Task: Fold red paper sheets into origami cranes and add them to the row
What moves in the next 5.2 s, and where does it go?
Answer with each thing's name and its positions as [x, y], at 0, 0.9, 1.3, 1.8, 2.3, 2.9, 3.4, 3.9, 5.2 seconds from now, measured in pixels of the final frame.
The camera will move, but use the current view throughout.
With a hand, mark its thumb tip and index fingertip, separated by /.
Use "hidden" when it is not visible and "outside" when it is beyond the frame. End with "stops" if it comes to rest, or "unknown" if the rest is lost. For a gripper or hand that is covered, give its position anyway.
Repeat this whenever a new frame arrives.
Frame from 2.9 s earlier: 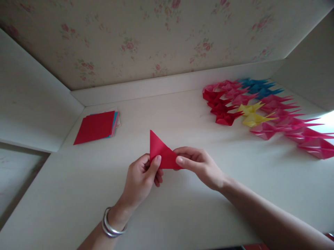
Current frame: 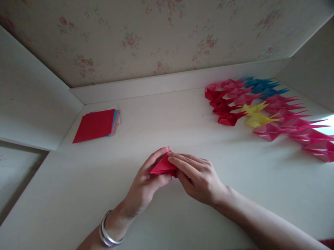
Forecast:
folded red origami paper: [165, 165] [179, 183] [179, 178] [182, 177] [180, 176] [185, 175] [172, 171] [173, 173] [176, 180]
left hand: [170, 173]/[168, 149] [166, 160]/[166, 159] [165, 159]/[166, 156] [169, 159]/[169, 158] [168, 158]/[169, 160] [170, 160]/[172, 160] [160, 154]/[160, 152] [166, 161]/[166, 156] [170, 165]/[171, 176]
right hand: [180, 169]/[166, 160] [182, 166]/[173, 158] [183, 167]/[175, 154] [182, 163]/[178, 152] [182, 167]/[176, 166] [183, 167]/[180, 157] [179, 158]/[175, 160] [182, 151]/[177, 165] [172, 161]/[171, 170]

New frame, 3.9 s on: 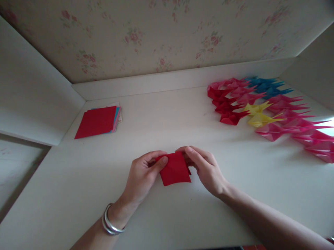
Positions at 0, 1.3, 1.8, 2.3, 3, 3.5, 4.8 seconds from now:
folded red origami paper: [175, 169] [178, 177] [178, 170] [174, 158] [170, 155] [173, 156] [168, 167]
left hand: [168, 158]/[168, 154] [172, 162]/[172, 173] [169, 159]/[173, 157] [165, 163]/[167, 154] [156, 155]/[158, 147] [165, 165]/[169, 152] [168, 164]/[174, 165]
right hand: [184, 148]/[179, 162] [174, 158]/[173, 167] [179, 149]/[175, 159] [181, 147]/[176, 146] [180, 164]/[172, 145] [180, 162]/[173, 153] [177, 164]/[178, 174]

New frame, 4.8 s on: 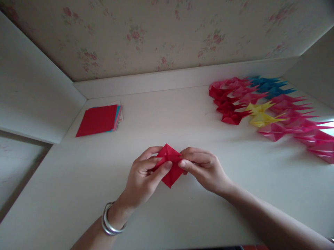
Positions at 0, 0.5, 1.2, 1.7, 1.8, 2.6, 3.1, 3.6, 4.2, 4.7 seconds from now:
folded red origami paper: [170, 166] [169, 163] [169, 162] [170, 167] [171, 167] [175, 167] [173, 167] [174, 164] [168, 150] [166, 149]
left hand: [169, 163]/[175, 164] [168, 158]/[176, 156] [170, 159]/[173, 163] [165, 158]/[169, 150] [166, 157]/[169, 152] [165, 155]/[165, 154] [163, 153]/[165, 150] [162, 152]/[163, 148] [168, 165]/[165, 148] [157, 153]/[157, 145]
right hand: [178, 163]/[180, 173] [178, 159]/[177, 164] [177, 158]/[175, 162] [175, 160]/[175, 166] [176, 159]/[176, 163] [180, 150]/[179, 157] [181, 152]/[177, 150] [182, 153]/[177, 149] [184, 150]/[182, 150] [181, 152]/[179, 148]

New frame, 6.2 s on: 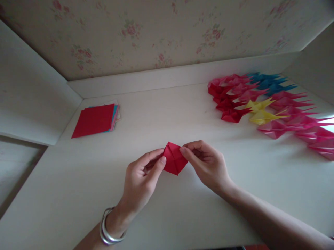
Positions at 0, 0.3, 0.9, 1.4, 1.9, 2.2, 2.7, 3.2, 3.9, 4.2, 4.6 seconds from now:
folded red origami paper: [174, 158] [173, 171] [169, 171] [168, 169] [166, 170] [168, 170] [172, 172] [174, 173] [174, 167] [175, 166] [176, 166]
left hand: [164, 160]/[165, 149] [167, 161]/[168, 155] [162, 155]/[164, 155] [158, 154]/[160, 153] [159, 153]/[160, 152] [161, 156]/[162, 156] [164, 157]/[165, 159] [164, 158]/[166, 160] [163, 154]/[164, 155] stops
right hand: [182, 150]/[184, 154] [176, 157]/[177, 160] [179, 151]/[175, 152] [184, 148]/[180, 149] [181, 152]/[177, 157] [177, 156]/[175, 165] [179, 154]/[182, 167] [175, 156]/[172, 158] [170, 161]/[171, 166] stops

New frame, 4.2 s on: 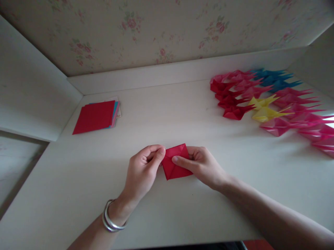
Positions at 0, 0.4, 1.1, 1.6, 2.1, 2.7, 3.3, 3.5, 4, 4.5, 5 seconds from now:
folded red origami paper: [176, 162] [177, 162] [177, 153] [175, 148] [174, 145] [168, 144] [175, 157] [177, 164] [175, 154] [176, 155] [171, 164]
left hand: [165, 149]/[166, 150] [165, 150]/[166, 150] [163, 149]/[164, 153] [162, 147]/[160, 147] [159, 146]/[157, 146] [164, 152]/[161, 147] [164, 162]/[170, 154] [170, 180]/[173, 159] [168, 168]/[176, 165] [175, 168]/[183, 158] [168, 157]/[171, 152]
right hand: [172, 157]/[174, 165] [172, 156]/[174, 162] [173, 157]/[179, 164] [172, 156]/[169, 163] [172, 163]/[171, 166] [181, 145]/[174, 146] [186, 168]/[182, 152] [193, 185]/[182, 159] [185, 165]/[183, 162] [180, 156]/[183, 164] [176, 157]/[177, 167]

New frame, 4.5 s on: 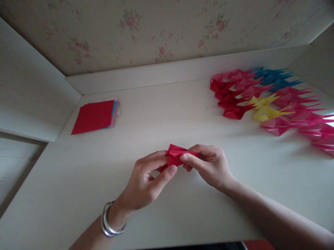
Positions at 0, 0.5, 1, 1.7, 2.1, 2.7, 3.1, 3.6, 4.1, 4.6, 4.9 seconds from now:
folded red origami paper: [176, 156] [171, 164] [175, 167] [179, 167] [179, 166] [176, 164] [178, 165] [176, 162] [172, 155] [170, 152] [173, 160]
left hand: [174, 168]/[183, 158] [168, 157]/[171, 152] [169, 160]/[173, 159] [174, 165]/[176, 160] [173, 162]/[176, 154] [171, 158]/[175, 166] [172, 158]/[174, 167] [171, 155]/[171, 162] [166, 153]/[166, 158] [162, 150]/[163, 154] [168, 154]/[171, 157]
right hand: [180, 156]/[183, 164] [176, 157]/[177, 168] [178, 151]/[176, 155] [182, 144]/[180, 155] [181, 145]/[180, 156] [179, 146]/[176, 158] [179, 147]/[187, 162] [175, 152]/[179, 168] [171, 157]/[171, 175] [168, 161]/[175, 177] [182, 145]/[176, 148]

